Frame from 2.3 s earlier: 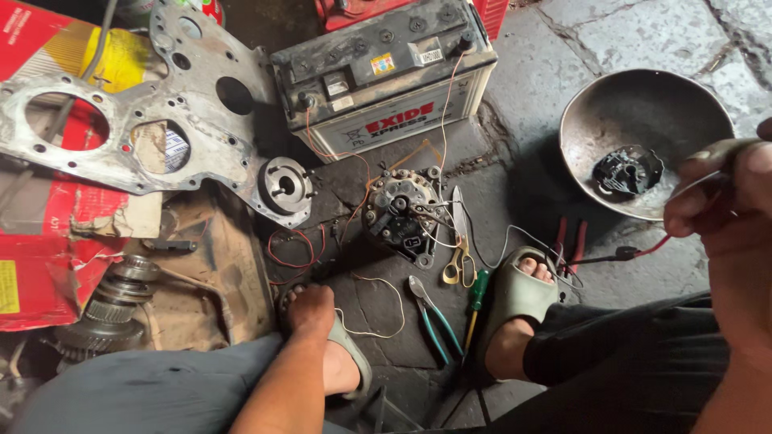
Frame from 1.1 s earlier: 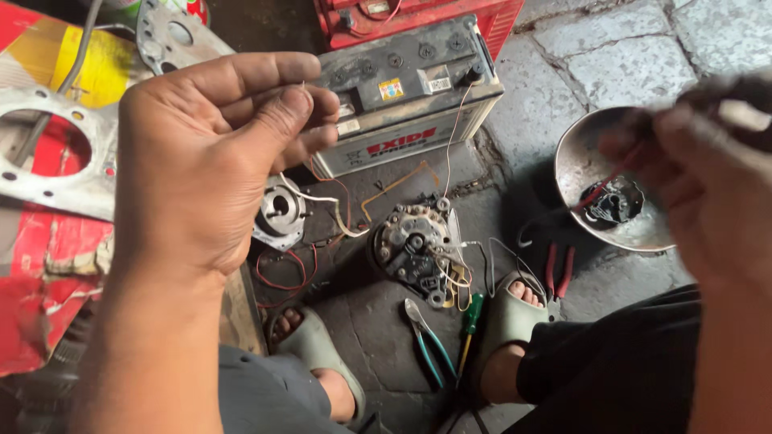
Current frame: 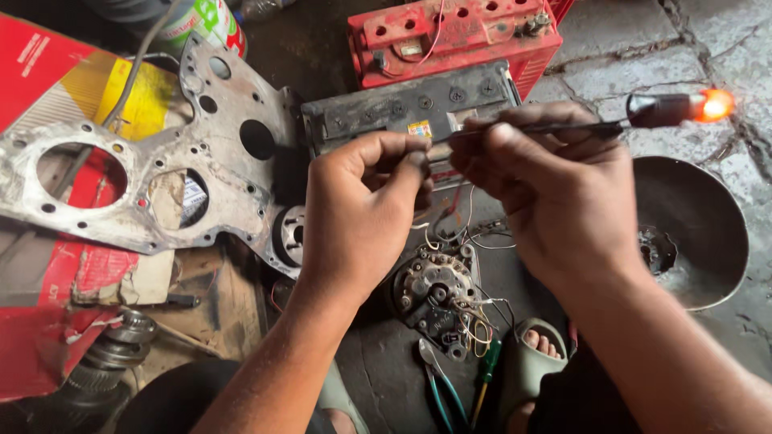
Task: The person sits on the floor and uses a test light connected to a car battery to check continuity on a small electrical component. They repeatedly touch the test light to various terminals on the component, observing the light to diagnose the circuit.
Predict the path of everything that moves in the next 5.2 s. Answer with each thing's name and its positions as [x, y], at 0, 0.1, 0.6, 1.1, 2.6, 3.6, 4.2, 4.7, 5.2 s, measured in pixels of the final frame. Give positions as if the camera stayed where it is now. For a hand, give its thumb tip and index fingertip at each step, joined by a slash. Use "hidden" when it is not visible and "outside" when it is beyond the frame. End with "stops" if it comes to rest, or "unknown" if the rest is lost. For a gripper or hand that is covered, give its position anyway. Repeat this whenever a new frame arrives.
test light with amber bulb: [609, 123] [633, 115] [737, 184] outside [562, 375] [560, 376] stops
thin white wire lead: [420, 225] [413, 237] [378, 267] [376, 398] [380, 359] stops
left hand: [422, 159]/[433, 153] [420, 173]/[427, 170] [340, 269]/[333, 264] [369, 352]/[361, 349] [463, 358]/[426, 339] [465, 359]/[434, 341] stops
right hand: [503, 136]/[510, 126] [535, 126]/[537, 120] [697, 185]/[691, 172] [724, 215]/[725, 199] [484, 351]/[490, 345] [484, 351]/[491, 352] stops

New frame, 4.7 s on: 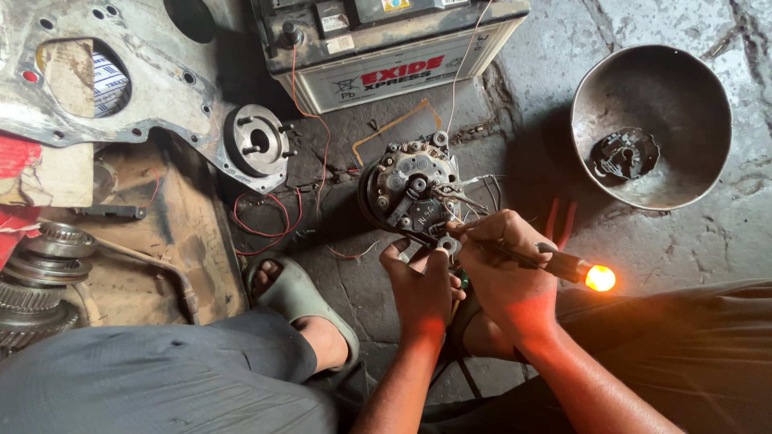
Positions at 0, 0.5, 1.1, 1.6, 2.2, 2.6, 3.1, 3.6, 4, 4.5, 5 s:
test light with amber bulb: [545, 260] [543, 261] [537, 255] [562, 258] [550, 257] [539, 257] [562, 273] [499, 263] [495, 251] [520, 229] [509, 213]
right hand: [464, 240]/[472, 241] [463, 240]/[471, 242] [460, 239]/[464, 238] [479, 232]/[487, 234] [477, 231]/[482, 230] [471, 224]/[475, 224] [472, 231]/[477, 229] [433, 238]/[434, 232] [433, 232]/[430, 228] [447, 200]/[448, 194] [445, 192]/[448, 189]

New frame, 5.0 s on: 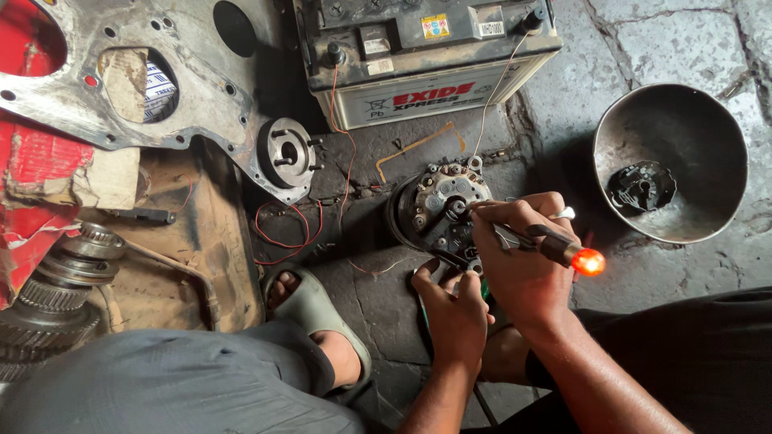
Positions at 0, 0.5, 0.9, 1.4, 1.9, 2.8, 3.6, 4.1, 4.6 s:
test light with amber bulb: [543, 240] [538, 231] [715, 251] outside outside [701, 114] [653, 218] [604, 247] [576, 260]
left hand: [473, 273]/[440, 259] [469, 272]/[437, 258] [433, 268]/[401, 255] [398, 260]/[380, 246] [399, 265]/[377, 253] [385, 255]/[369, 240] [357, 220]/[355, 248] [364, 227]/[362, 251] [372, 229]/[386, 240]
right hand: [477, 216]/[482, 213] [475, 211]/[479, 208] [587, 204]/[601, 213] [626, 238]/[646, 241] [713, 249]/[736, 256] [583, 161]/[590, 153] [544, 216]/[558, 220] [504, 229]/[516, 233] [481, 232]/[493, 233]

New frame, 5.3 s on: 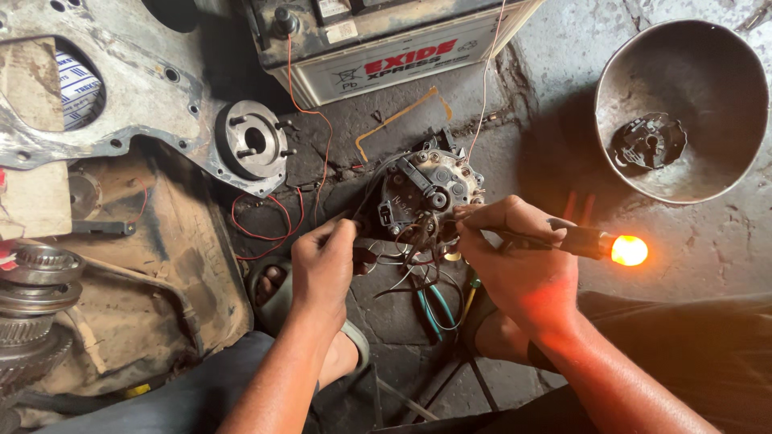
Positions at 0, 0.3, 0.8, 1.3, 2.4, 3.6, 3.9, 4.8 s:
test light with amber bulb: [561, 240] [559, 240] [566, 242] [560, 246] [564, 240] [577, 278] [577, 266] [569, 255]
right hand: [462, 227]/[472, 225] [462, 227]/[472, 224] [470, 224]/[482, 223] [468, 227]/[477, 224] [472, 229]/[481, 224] [485, 240]/[495, 242] [479, 232]/[488, 232] [476, 226]/[483, 223]

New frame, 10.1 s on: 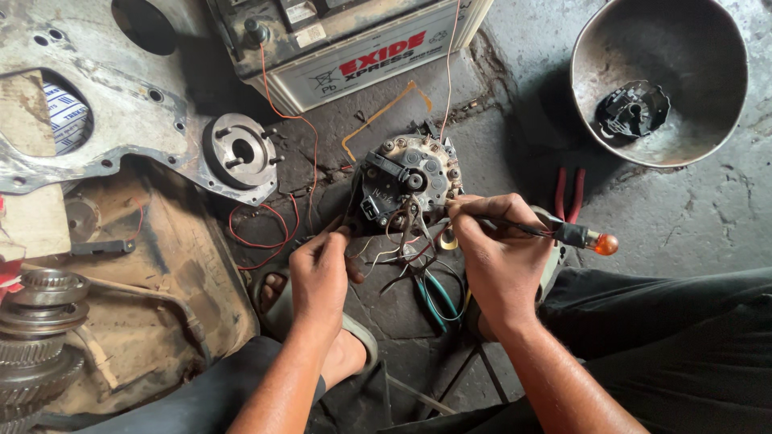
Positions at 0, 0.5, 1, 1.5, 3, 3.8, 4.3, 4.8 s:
test light with amber bulb: [549, 230] [553, 230] [549, 229] [547, 229] [548, 228] [554, 232] [563, 238] [556, 248]

